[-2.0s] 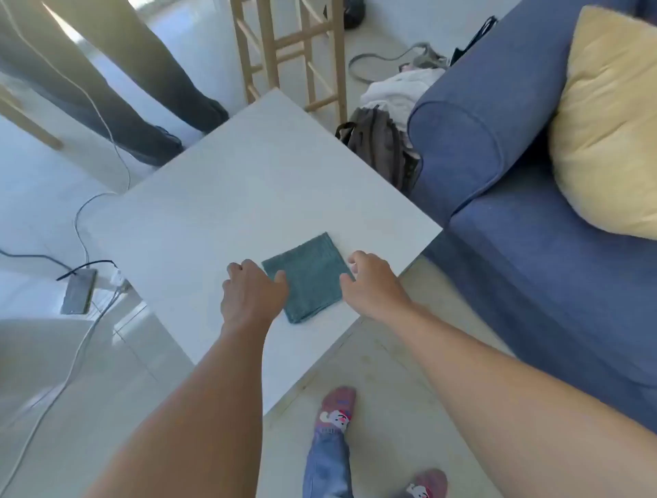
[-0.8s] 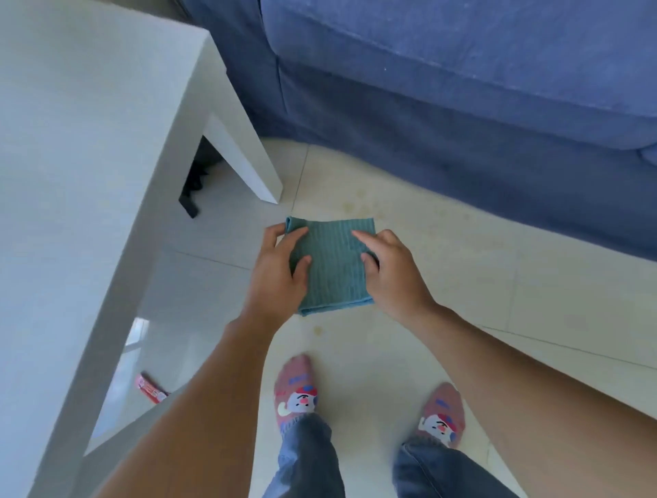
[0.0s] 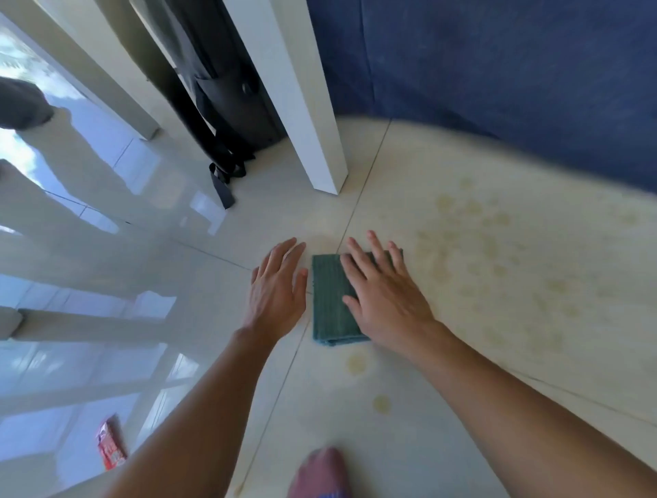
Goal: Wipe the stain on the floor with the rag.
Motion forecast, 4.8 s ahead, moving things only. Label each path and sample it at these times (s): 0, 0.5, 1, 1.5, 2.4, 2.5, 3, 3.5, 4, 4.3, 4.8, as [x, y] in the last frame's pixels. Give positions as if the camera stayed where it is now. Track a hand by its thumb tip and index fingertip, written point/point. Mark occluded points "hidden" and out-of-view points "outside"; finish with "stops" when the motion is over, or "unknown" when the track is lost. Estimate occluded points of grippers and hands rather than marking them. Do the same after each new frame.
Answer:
folded teal rag: [354, 297] [361, 330] [432, 415] [487, 380] [613, 385] outside outside outside [647, 307] [633, 283] [592, 218]
left hand: [305, 266]/[305, 247] [307, 277]/[305, 252] [343, 280]/[344, 254] [399, 271]/[395, 236] [411, 263]/[406, 222] [410, 259]/[406, 218] [411, 261]/[405, 222] [413, 261]/[408, 221] stops
right hand: [347, 293]/[348, 255] [336, 339]/[337, 296] [398, 432]/[396, 373] [454, 383]/[478, 338] [575, 374]/[607, 334] outside [645, 334]/outside outside [609, 304]/[628, 263] [599, 282]/[611, 242] [561, 213]/[582, 180]

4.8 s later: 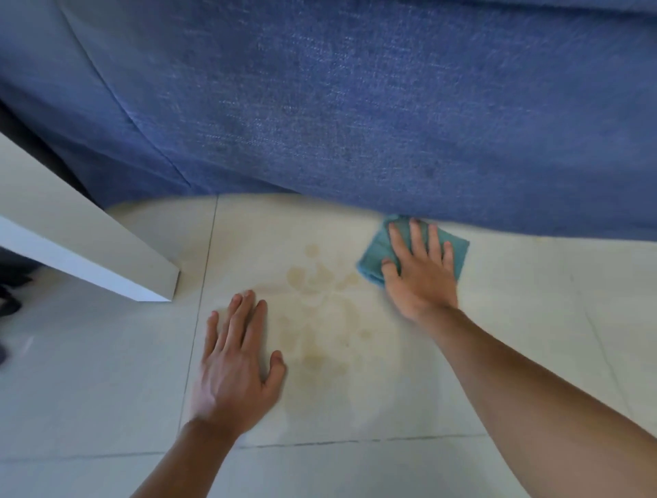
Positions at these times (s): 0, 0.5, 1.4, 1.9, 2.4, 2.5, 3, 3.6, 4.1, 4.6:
folded teal rag: [414, 258] [420, 371] [331, 345] [328, 315] [289, 304] [292, 336] [318, 338] [219, 347] [330, 411] [463, 429]
left hand: [276, 354]/[261, 305] [273, 357]/[261, 307] [239, 368]/[235, 319] [240, 362]/[233, 315] [227, 353]/[223, 312] [224, 352]/[218, 312] [190, 383]/[170, 333] [170, 390]/[161, 335] [197, 387]/[177, 337] [252, 373]/[243, 325]
right hand: [392, 260]/[397, 226] [389, 392]/[389, 337] [299, 359]/[305, 310] [301, 339]/[292, 292] [255, 323]/[257, 278] [253, 361]/[255, 310] [281, 361]/[291, 305] [179, 382]/[170, 325] [297, 440]/[299, 374] [421, 434]/[446, 385]

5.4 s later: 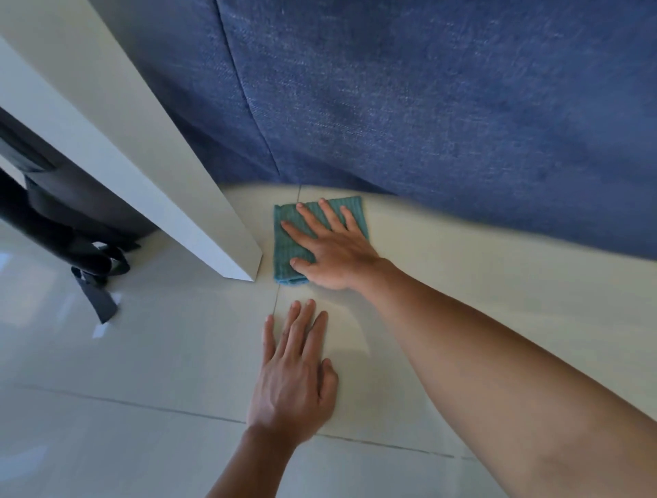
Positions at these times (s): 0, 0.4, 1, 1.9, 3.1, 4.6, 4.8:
folded teal rag: [320, 239] [367, 250] [462, 450] [448, 436] [327, 408] [482, 395] [488, 398]
left hand: [324, 365]/[322, 317] [323, 365]/[322, 316] [326, 367]/[319, 319] [326, 367]/[319, 320] [221, 402]/[210, 364] [448, 368]/[442, 353] [454, 366]/[462, 346]
right hand: [292, 256]/[284, 219] [341, 265]/[334, 227] [418, 460]/[440, 399] [403, 447]/[426, 391] [288, 436]/[299, 372] [521, 402]/[531, 382] [513, 400]/[545, 376]

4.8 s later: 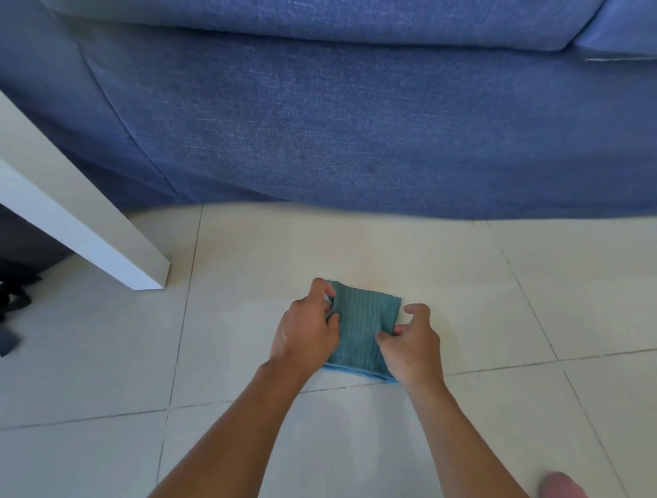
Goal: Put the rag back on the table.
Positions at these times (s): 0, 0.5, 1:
folded teal rag: [361, 332] [344, 328] outside
left hand: [330, 311]/[333, 295] [325, 321]/[326, 291] outside
right hand: [382, 331]/[402, 309] [362, 325]/[357, 314] outside

